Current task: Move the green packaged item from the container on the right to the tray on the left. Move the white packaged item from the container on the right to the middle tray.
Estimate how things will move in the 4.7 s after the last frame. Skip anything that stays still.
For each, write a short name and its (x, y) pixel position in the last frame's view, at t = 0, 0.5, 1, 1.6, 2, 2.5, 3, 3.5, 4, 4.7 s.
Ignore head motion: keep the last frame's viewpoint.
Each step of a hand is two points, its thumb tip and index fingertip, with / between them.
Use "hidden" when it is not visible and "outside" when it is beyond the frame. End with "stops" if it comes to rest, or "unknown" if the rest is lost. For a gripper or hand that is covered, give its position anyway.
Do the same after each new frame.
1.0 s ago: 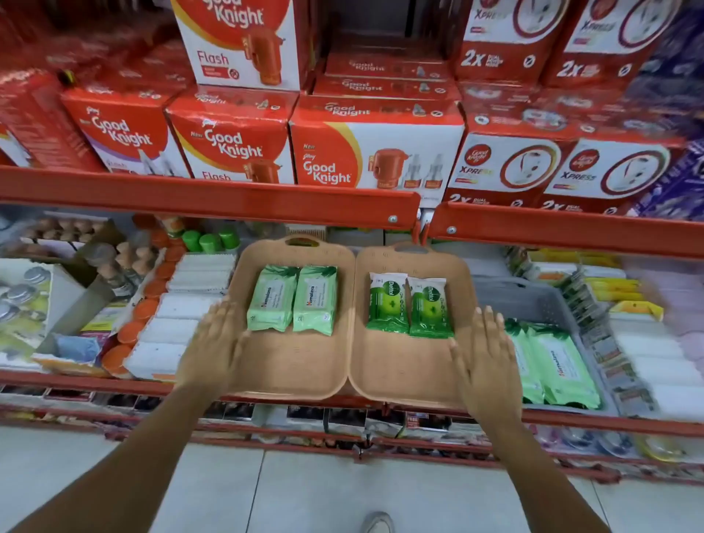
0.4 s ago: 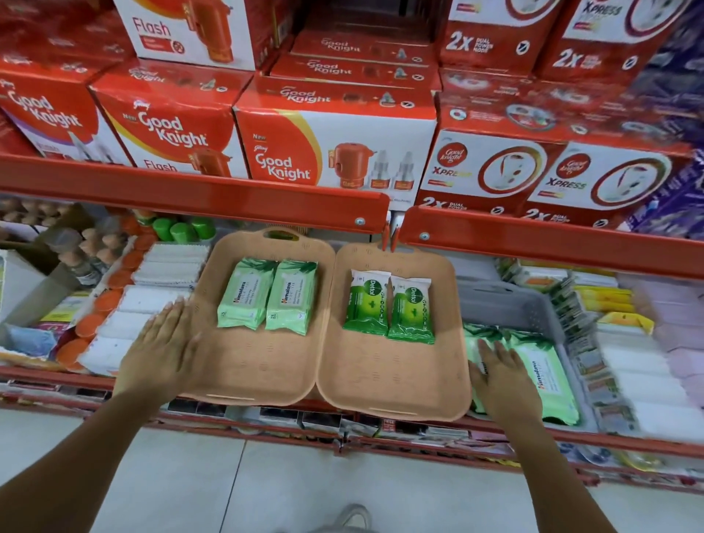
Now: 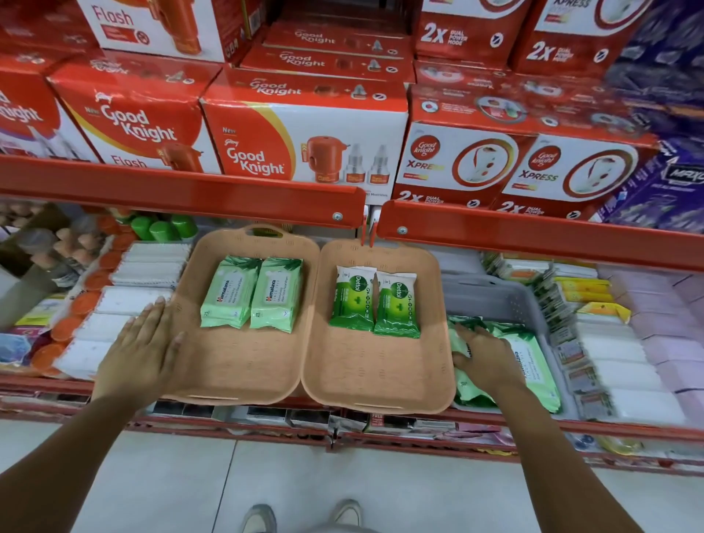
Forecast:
light green Himalaya wipes pack: (471, 360) (362, 318) (205, 331) (214, 339) stops
light green Himalaya wipes pack: (528, 366) (528, 366) (528, 366) (528, 366) (522, 365) (509, 360) (380, 309) (260, 319) (260, 325) (260, 325)
right hand: (453, 357)/(457, 325) (364, 318)/(371, 283) (200, 335)/(203, 304) (320, 331)/(333, 297) (492, 356)/(521, 339) (483, 363)/(506, 340) (364, 318)/(378, 284) (245, 334)/(254, 302) (320, 319)/(325, 293) (455, 358)/(462, 330)

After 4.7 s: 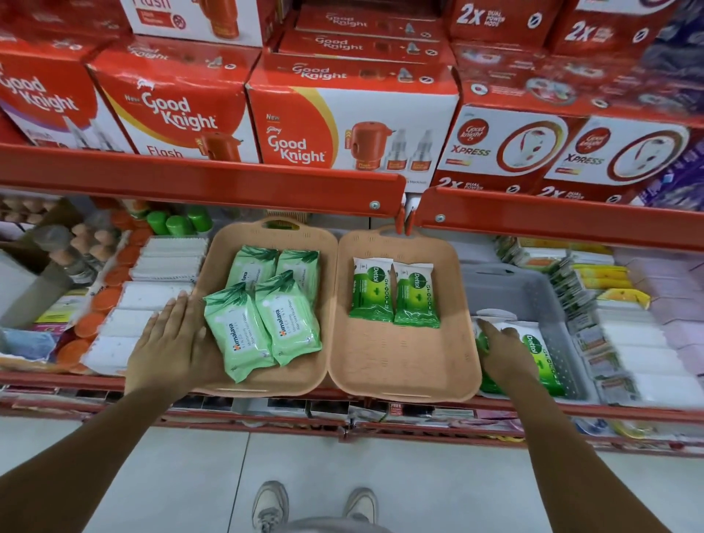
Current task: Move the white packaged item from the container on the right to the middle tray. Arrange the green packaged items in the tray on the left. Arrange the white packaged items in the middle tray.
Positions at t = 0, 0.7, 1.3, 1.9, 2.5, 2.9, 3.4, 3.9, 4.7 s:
light green Himalaya wipes pack: (287, 318) (287, 318) (287, 318) (287, 318) (287, 318) (279, 316) (286, 337) stops
white and green Dettol wipes pack: (495, 355) (369, 322) stops
white and green Dettol wipes pack: (537, 357) (537, 357) (522, 348) (469, 298) (410, 325) stops
left hand: (201, 329)/(189, 297) (200, 329)/(189, 299) (201, 329)/(190, 300) (190, 327)/(179, 298) (200, 329)/(188, 296) (254, 318)/(227, 293) (255, 333)/(249, 302) (255, 334)/(250, 306) (256, 326)/(250, 299)
right hand: (477, 347)/(482, 318) (361, 319)/(366, 295) (501, 336)/(518, 317) (461, 308)/(471, 284) (388, 306)/(397, 288) (263, 328)/(267, 289) (261, 337)/(277, 305) (259, 337)/(283, 310) (271, 326)/(282, 301)

